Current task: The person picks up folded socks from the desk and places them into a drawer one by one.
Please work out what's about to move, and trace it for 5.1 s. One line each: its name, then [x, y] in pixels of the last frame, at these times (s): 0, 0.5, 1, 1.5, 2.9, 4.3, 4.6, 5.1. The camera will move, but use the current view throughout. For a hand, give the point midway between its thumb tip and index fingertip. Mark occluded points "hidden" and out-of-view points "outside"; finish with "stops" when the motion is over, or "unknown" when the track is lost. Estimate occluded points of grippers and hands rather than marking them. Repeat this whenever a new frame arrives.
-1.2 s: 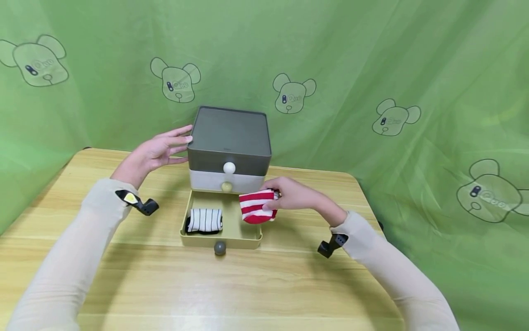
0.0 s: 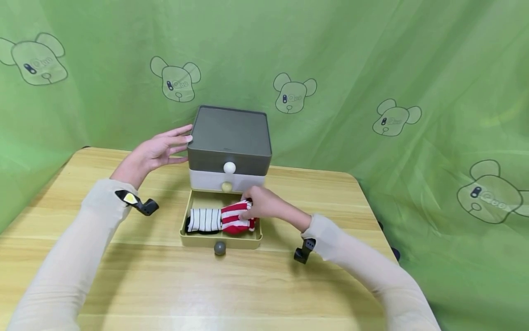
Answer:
red and white striped folded socks: [236, 219] [236, 222] [234, 223] [238, 225] [236, 225] [238, 201] stops
right hand: [256, 213] [253, 215] [251, 218] [254, 220] [249, 216] [239, 267] [235, 263] [233, 255]

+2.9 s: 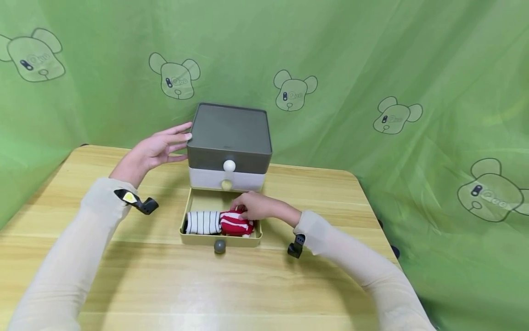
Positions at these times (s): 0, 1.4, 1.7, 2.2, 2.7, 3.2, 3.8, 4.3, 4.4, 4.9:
red and white striped folded socks: [236, 223] [238, 200] stops
yellow drawer with gray knob: [222, 220] [222, 220] [222, 220] [222, 219] [224, 211] [224, 208] [224, 207] [224, 206] [223, 205] [224, 199]
right hand: [249, 214] [239, 266] [235, 261] [233, 254] [236, 238] [234, 228] [233, 226] [233, 222] [233, 220] [235, 209]

